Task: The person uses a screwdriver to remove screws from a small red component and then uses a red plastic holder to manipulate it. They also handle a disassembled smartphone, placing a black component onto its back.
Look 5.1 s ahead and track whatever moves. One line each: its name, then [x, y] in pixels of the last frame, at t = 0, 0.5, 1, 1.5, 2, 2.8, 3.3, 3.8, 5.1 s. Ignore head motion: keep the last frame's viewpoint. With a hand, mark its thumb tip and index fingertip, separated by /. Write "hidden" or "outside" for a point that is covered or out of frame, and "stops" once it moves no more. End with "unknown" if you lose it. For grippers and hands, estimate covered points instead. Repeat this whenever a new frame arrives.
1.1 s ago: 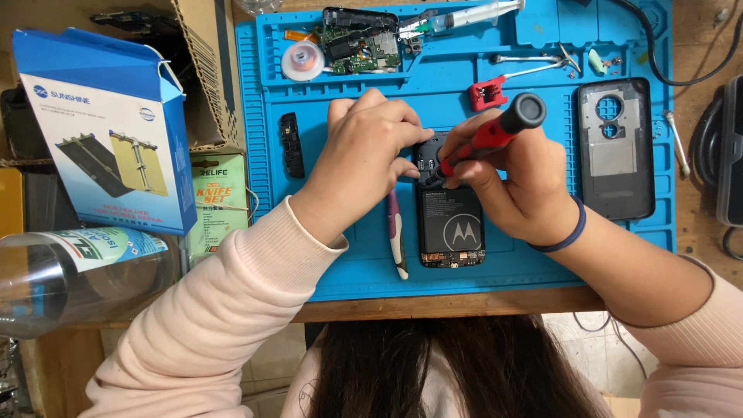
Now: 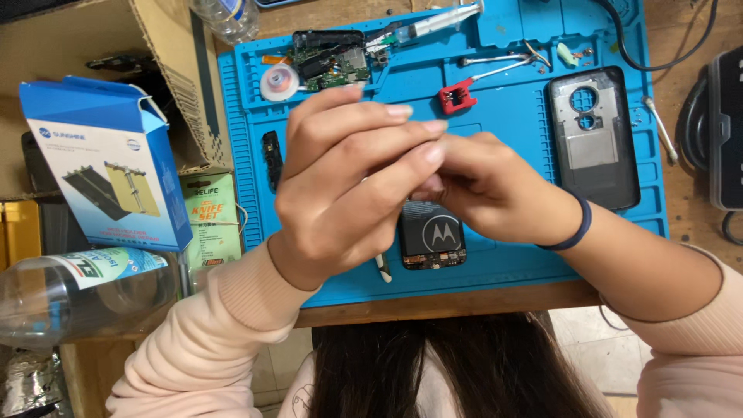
small black phone component: hidden hidden hidden [437, 187] [432, 184] [425, 180] [424, 167] stops
left hand: [400, 173]/[438, 148] [418, 167]/[434, 160] [424, 178]/[440, 171] [424, 185]/[446, 180] [424, 197]/[441, 200] [412, 183]/[429, 184] [422, 176]/[426, 168] [422, 168]/[410, 181] [408, 169]/[413, 182]
right hand: [420, 183]/[417, 184] [416, 180]/[402, 161] [434, 180]/[423, 158] [423, 204]/[424, 127] [418, 196]/[403, 133] [427, 184]/[403, 131] [430, 175]/[414, 113] [411, 182]/[465, 123] [417, 182]/[457, 118]

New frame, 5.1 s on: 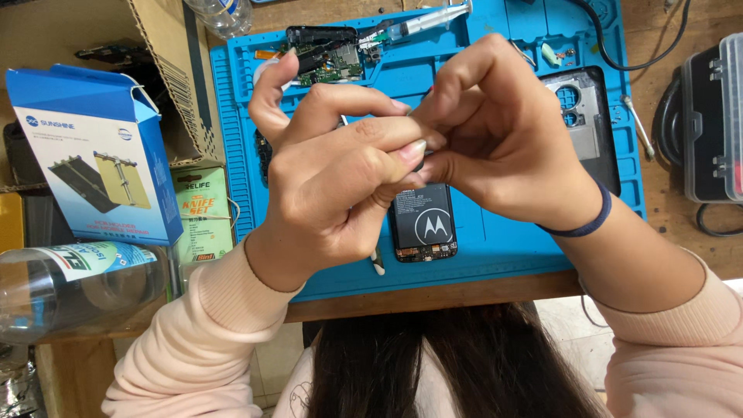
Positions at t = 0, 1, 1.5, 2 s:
left hand: [407, 155]/[411, 169] [406, 157]/[418, 172] [405, 161]/[429, 175] [417, 164]/[428, 172]
right hand: [414, 172]/[452, 109] [414, 185]/[384, 77] [413, 185]/[385, 65] [419, 167]/[399, 97]

